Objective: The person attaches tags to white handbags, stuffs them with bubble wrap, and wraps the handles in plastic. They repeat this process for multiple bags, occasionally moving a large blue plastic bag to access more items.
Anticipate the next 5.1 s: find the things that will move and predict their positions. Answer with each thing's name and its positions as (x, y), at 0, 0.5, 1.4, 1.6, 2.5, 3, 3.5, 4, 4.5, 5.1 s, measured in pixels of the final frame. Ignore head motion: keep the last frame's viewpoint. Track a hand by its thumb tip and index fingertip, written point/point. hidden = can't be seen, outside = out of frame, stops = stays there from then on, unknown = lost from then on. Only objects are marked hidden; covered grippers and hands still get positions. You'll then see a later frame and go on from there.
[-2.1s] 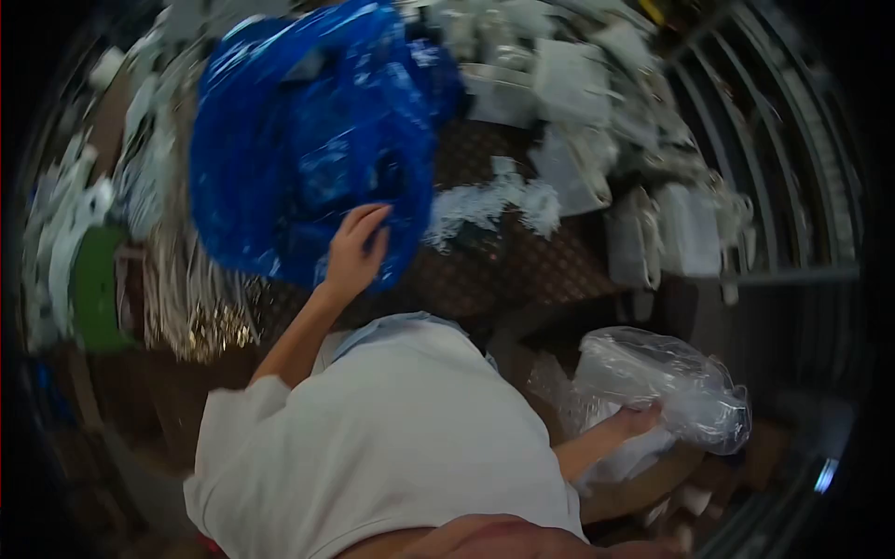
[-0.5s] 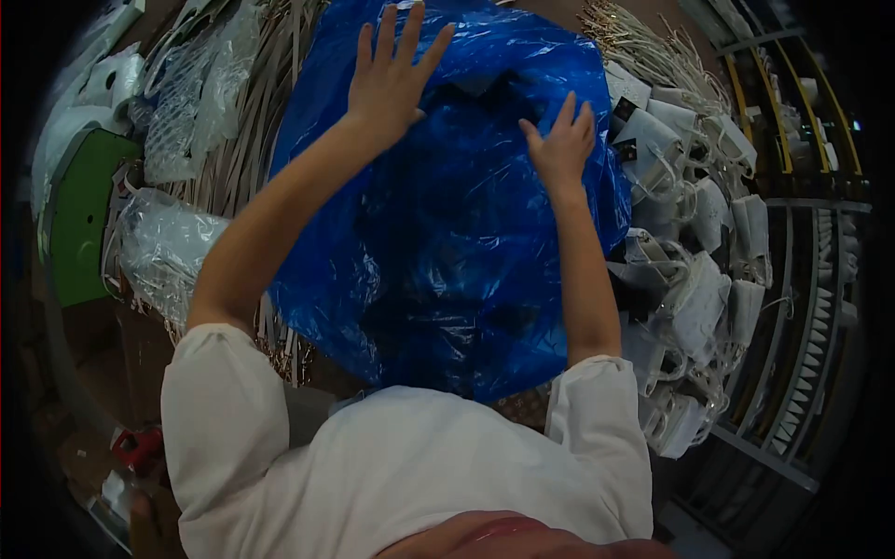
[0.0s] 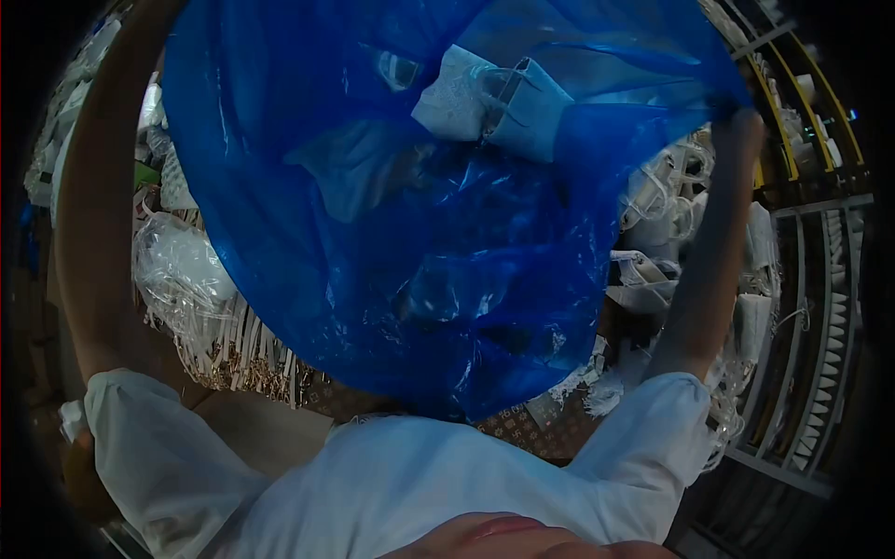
large blue plastic bag: (424, 255) (417, 286) (419, 245) (419, 245) (339, 361) (144, 547) (215, 518) (220, 421) (265, 405) (265, 405)
white handbag: (529, 112) (529, 112) (524, 228) (520, 258) (582, 383) (536, 304) (449, 377) (409, 266) (422, 290) (404, 384)
white handbag: (454, 95) (454, 95) (361, 196) (390, 192) (521, 438) (511, 376) (373, 352) (361, 208) (374, 233) (374, 233)
bubble wrap sheet: (228, 133) (228, 133) (228, 133) (228, 133) (228, 133) (228, 133) (228, 133) (228, 133) (228, 133) (213, 105)

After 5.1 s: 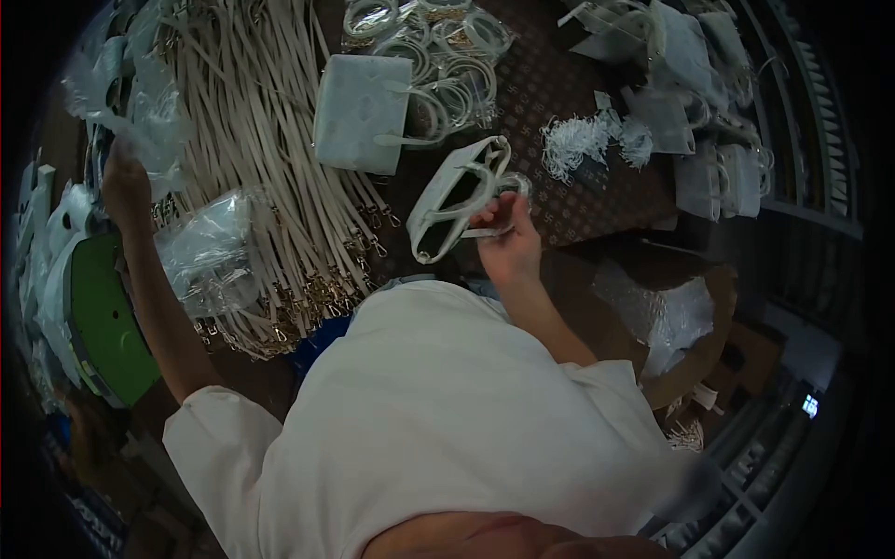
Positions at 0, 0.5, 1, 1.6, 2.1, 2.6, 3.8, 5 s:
white handbag: (456, 198) (452, 194) (455, 204) (472, 204) (485, 203) (484, 199) (487, 187) (489, 216)
bubble wrap sheet: (137, 105) (380, 157) (380, 157) (380, 157) (379, 162) (375, 173) (375, 173) (389, 169)
small white sachet: hidden (634, 111) (615, 104) (560, 236) hidden hidden hidden hidden
left hand: (128, 164)/(125, 141) (474, 255)/(479, 226) (463, 226)/(456, 203) (478, 239)/(462, 186) (473, 238)/(478, 227) (471, 230)/(468, 208) (489, 253)/(450, 187) (372, 168)/(321, 163)
right hand: (528, 199)/(511, 197) (522, 239)/(509, 250) (595, 99)/(604, 99) (516, 199)/(513, 185) (429, 152)/(422, 122) (483, 39)/(493, 47) (470, 226)/(456, 213) (532, 248)/(507, 238)

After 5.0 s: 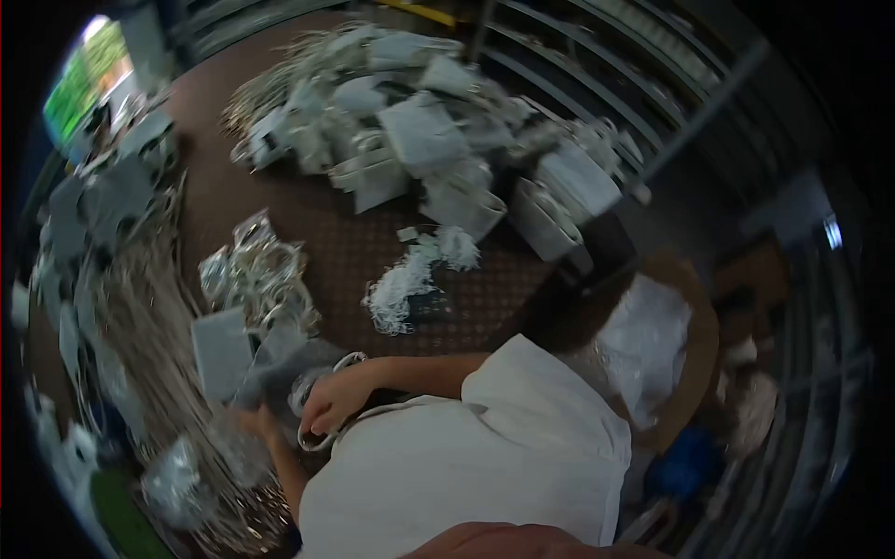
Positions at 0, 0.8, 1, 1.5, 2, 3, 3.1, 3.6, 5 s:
white handbag: (333, 402) (334, 402) (334, 402) (334, 402) (334, 402) (339, 400) (338, 401) (321, 395) (359, 392)
bubble wrap sheet: (273, 391) (218, 378) (220, 388) (209, 423) (189, 369) (332, 424) (330, 424) hidden hidden
left hand: (262, 395)/(231, 402) (188, 435)/(180, 427) (167, 431)/(168, 421) (178, 443)/(176, 430) (177, 430)/(178, 386) (338, 446)/(298, 406) (336, 446)/(296, 408) (380, 452)/(379, 439) (342, 437)/(344, 443)
right hand: (316, 426)/(307, 424) (263, 339)/(226, 324) (293, 313)/(238, 282) (257, 397)/(217, 343) (233, 414)/(197, 356) (348, 406)/(344, 408) (342, 409)/(340, 409) (327, 390)/(322, 388) (335, 426)/(327, 425)

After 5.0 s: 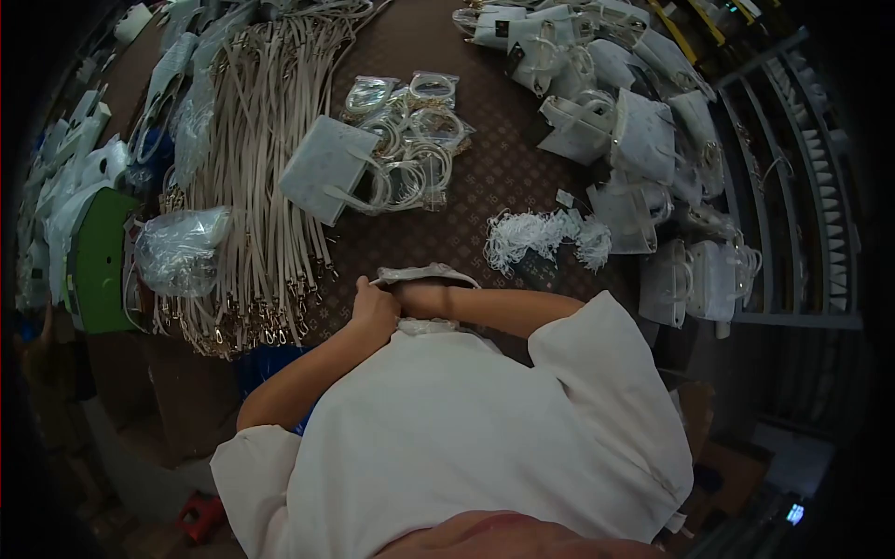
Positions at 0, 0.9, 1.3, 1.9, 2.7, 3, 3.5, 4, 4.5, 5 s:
white handbag: (427, 291) (412, 298) (407, 297) (394, 281) (414, 278) (424, 276) (417, 269) (415, 253) (413, 245) (413, 245)
black hang tag: hidden hidden hidden hidden hidden hidden hidden (542, 275) (526, 292) (483, 284)
left hand: (385, 318)/(381, 326) (374, 318)/(375, 307) (365, 321)/(369, 312) (376, 335)/(373, 329) (399, 330)/(393, 325) (409, 335)/(404, 327) (383, 269)/(398, 269) (390, 278)/(390, 256) (520, 298)/(536, 281) (478, 291)/(480, 280)
right hand: (385, 304)/(376, 296) (396, 316)/(386, 313) (381, 309)/(382, 310) (415, 263)/(419, 255) (420, 286)/(419, 276) (452, 233)/(456, 229) (440, 252)/(441, 238) (545, 283)/(559, 269) (521, 296)/(523, 289) (551, 259)/(555, 259)

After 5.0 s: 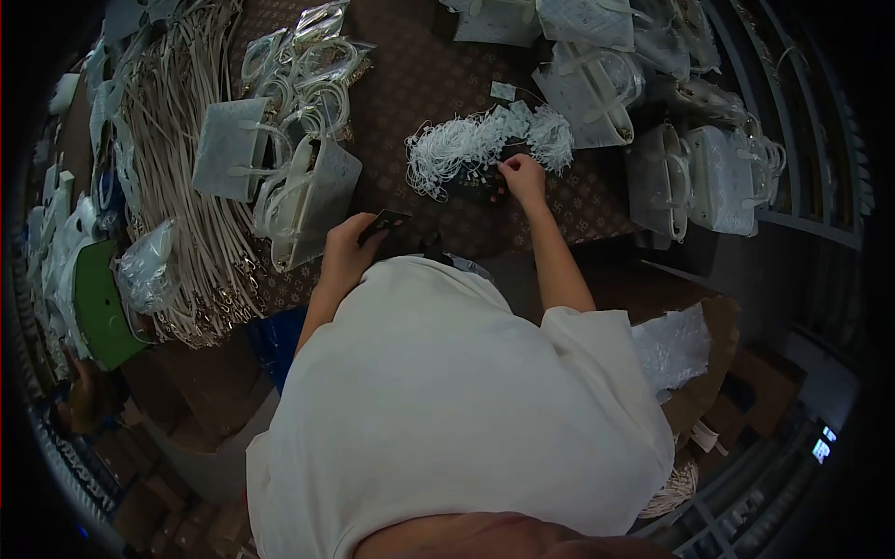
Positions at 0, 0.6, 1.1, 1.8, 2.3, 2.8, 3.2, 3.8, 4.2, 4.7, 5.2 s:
black hang tag: (385, 225) (386, 220) (392, 220) (349, 226) (294, 264) (279, 287) (266, 290) (269, 291) (280, 283) hidden hidden
thin white tag string: (496, 162) (511, 153) (561, 191) (458, 215) (302, 260) (284, 279) (270, 282) (268, 285) (277, 283) (291, 273) (290, 229)
left hand: (381, 235)/(379, 222) (381, 230)/(378, 218) (385, 230)/(383, 219) (348, 241)/(348, 223) (302, 276)/(302, 259) (284, 297)/(281, 277) (271, 301)/(270, 285) (261, 294)/(262, 283) (271, 284)/(268, 274) (285, 272)/(276, 268) (286, 242)/(284, 227)
right hand: (498, 167)/(505, 166) (514, 155)/(520, 150) (589, 205)/(592, 205) (478, 180)/(478, 180) (309, 260)/(310, 258) (287, 280)/(292, 279) (274, 284)/(280, 285) (274, 286)/(275, 287) (282, 285)/(285, 278) (301, 278)/(301, 271) (299, 229)/(297, 222)

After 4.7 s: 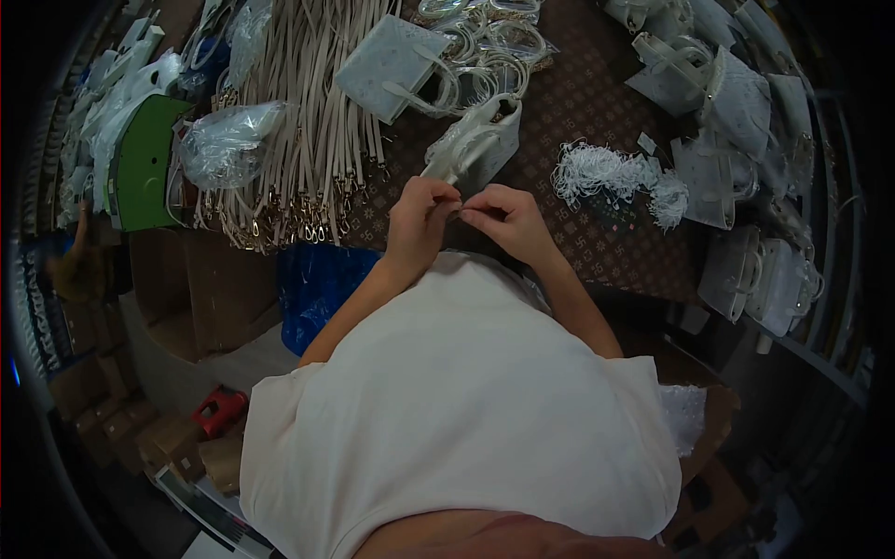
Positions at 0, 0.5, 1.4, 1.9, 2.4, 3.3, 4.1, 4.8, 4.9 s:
white handbag: (475, 145) (475, 145) (475, 145) (475, 145) (475, 145) (475, 145) (507, 154) (711, 15) outside
thin white tag string: (459, 207) (458, 167) (461, 165) (470, 195) (472, 193) (474, 193) hidden hidden hidden
left hand: (451, 203)/(449, 195) (448, 176)/(453, 161) (446, 176)/(447, 171) (457, 229)/(457, 227) (465, 203)/(470, 206) (476, 206)/(481, 204) (436, 224)/(442, 196) (426, 202)/(416, 172) (426, 203)/(416, 172)
right hand: (468, 216)/(469, 209) (467, 171)/(467, 163) (470, 171)/(473, 164) (487, 192)/(488, 191) (484, 216)/(483, 208) (487, 214)/(489, 211) (535, 163)/(530, 149) (726, 7)/(725, 14) outside

